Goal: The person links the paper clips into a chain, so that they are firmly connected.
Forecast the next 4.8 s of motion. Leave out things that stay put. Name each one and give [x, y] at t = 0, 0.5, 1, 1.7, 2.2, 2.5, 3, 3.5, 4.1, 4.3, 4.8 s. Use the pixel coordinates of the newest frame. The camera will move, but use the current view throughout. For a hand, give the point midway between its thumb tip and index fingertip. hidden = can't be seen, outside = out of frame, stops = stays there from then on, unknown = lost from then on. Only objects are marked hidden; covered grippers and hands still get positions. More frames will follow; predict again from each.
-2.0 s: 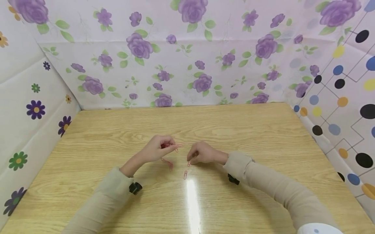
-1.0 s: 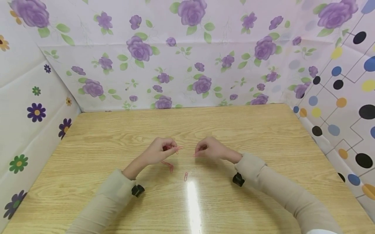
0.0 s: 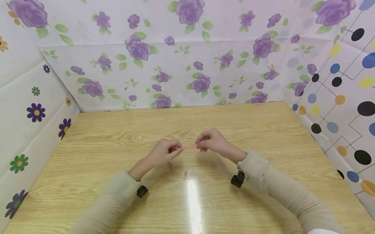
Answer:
pink paper clip chain: [170, 163] [170, 164] [171, 164] [170, 164] [171, 164] [170, 164] [169, 164] [169, 163] [166, 161] [164, 161] [162, 160]
left hand: [180, 150] [182, 150] [182, 150] [180, 150] [179, 151] [178, 150] [183, 149] [180, 149] [176, 149] [173, 148] [164, 146]
right hand: [194, 144] [191, 143] [191, 143] [191, 143] [192, 143] [192, 143] [188, 144] [189, 146] [188, 166] [185, 170] [184, 173]

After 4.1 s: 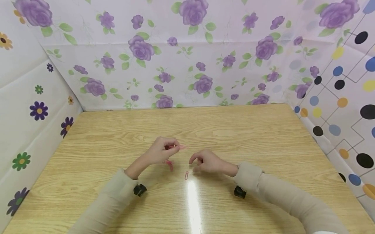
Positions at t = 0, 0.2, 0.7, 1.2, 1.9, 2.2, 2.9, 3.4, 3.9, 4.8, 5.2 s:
pink paper clip: [186, 175] [186, 175] [187, 175] [188, 175] [198, 150] [194, 147] [197, 145] [196, 148] [195, 150] [198, 148] [194, 150]
left hand: [177, 149] [174, 148] [166, 146] [165, 146] [166, 147] [169, 148] [170, 148] [171, 148] stops
right hand: [189, 166] [187, 170] [185, 173] [188, 171] [195, 151] [195, 148] [198, 146] [194, 147] [194, 147] [197, 149] [195, 151]

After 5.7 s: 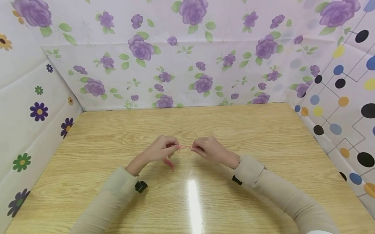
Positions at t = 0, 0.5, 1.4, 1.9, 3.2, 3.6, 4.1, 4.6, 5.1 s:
pink paper clip chain: [167, 161] [168, 161] [170, 162] [170, 162] [155, 157] [154, 157] [154, 157] stops
pink paper clip: [178, 150] [178, 150] [178, 150] [178, 150] [178, 150] [177, 150] [184, 144] [186, 138] [180, 136]
left hand: [177, 148] [179, 149] [177, 150] [182, 150] [154, 137] [152, 136] [155, 136] [160, 138] [169, 138]
right hand: [191, 149] [188, 149] [190, 148] [187, 149] [176, 149] [178, 150] [185, 144] [186, 139] [182, 136]

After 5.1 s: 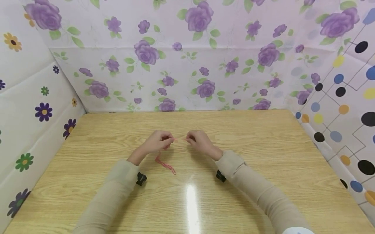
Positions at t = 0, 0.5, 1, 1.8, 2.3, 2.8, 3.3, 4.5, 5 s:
pink paper clip chain: [159, 161] [160, 160] [160, 160] [160, 161] [160, 160] [161, 155] [161, 155] [184, 157] [190, 158]
left hand: [172, 141] [175, 140] [175, 140] [180, 141] [176, 138] [167, 130] [163, 128] [170, 133] [177, 139]
right hand: [184, 140] [183, 139] [184, 139] [184, 138] [183, 144] [177, 167] [176, 169] [206, 146] [212, 136]

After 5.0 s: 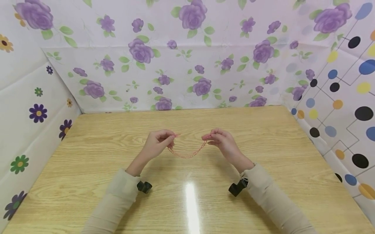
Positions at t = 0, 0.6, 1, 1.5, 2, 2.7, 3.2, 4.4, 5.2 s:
pink paper clip chain: [187, 157] [190, 155] [188, 158] [194, 158] [195, 161] [194, 163] [194, 164] [193, 163] [190, 160]
left hand: [173, 137] [176, 139] [178, 140] [181, 141] [185, 143] [190, 147] [191, 148] [188, 145] [185, 138]
right hand: [208, 134] [204, 137] [205, 138] [202, 144] [200, 145] [198, 147] [197, 148] [202, 148] [197, 140]

